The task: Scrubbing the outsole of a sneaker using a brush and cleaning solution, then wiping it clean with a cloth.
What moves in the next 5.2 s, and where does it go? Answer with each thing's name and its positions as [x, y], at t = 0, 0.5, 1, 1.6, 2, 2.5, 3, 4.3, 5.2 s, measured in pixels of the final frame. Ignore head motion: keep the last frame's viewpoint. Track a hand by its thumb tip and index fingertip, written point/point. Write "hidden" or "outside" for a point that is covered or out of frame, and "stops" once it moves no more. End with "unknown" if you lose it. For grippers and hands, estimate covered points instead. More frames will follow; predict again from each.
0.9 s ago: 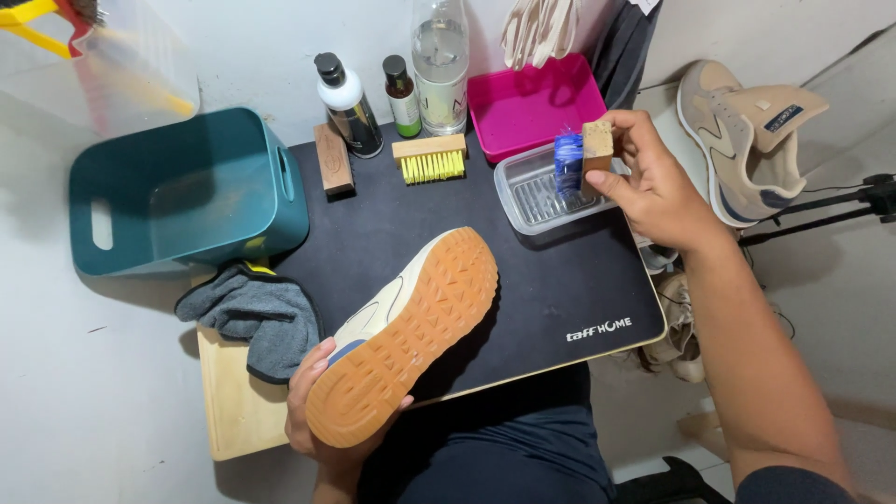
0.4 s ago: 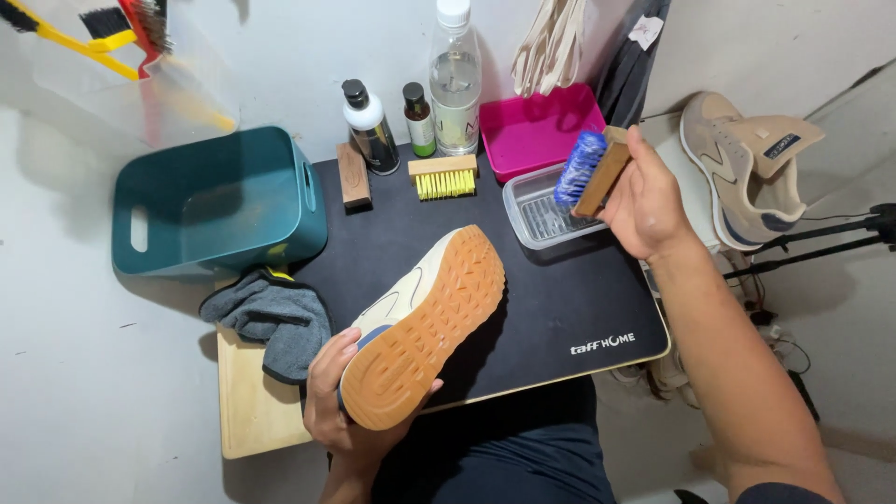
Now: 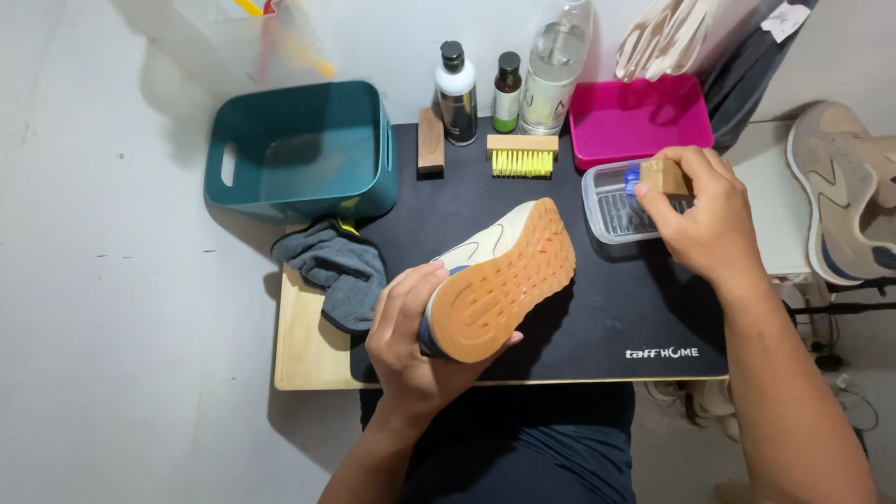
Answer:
cream sneaker with orange gum sole: [501, 280] [486, 266] [473, 265] [466, 262] [465, 261] [460, 273] [462, 269] [464, 263] [439, 266]
wooden brush with blue bristles: [658, 178] [674, 180] [658, 178] [505, 349] [486, 357] [486, 293] [502, 248] [482, 356] [455, 275]
left hand: [516, 336]/[442, 276] [509, 319]/[491, 271] [503, 318]/[462, 268] [444, 323]/[457, 284] [436, 321]/[453, 287] [465, 333]/[441, 295] [491, 325]/[443, 291] [432, 309]/[422, 285] [425, 326]/[398, 310]
right hand: [644, 187]/[658, 168] [661, 188]/[673, 172] [647, 188]/[656, 170] [499, 409]/[485, 363] [481, 424]/[468, 377] [481, 316]/[477, 282] [493, 258]/[492, 236] [465, 418]/[466, 368] [436, 279]/[448, 262]

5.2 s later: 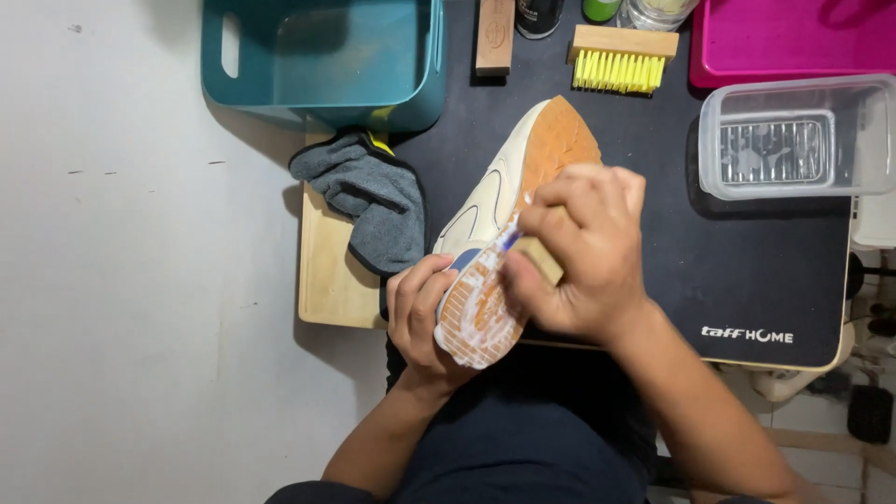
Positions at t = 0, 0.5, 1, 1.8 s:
cream sneaker with orange gum sole: [507, 228] [509, 228] [527, 243] [543, 230]
wooden brush with blue bristles: [532, 248] [541, 237] [569, 245] [511, 337]
left hand: [483, 307]/[449, 281] [482, 305]/[448, 280] [502, 348]/[470, 287] [504, 352]/[472, 287]
right hand: [507, 253]/[522, 226] [516, 258]/[537, 210] [542, 272]/[554, 232] [481, 434]/[471, 412]

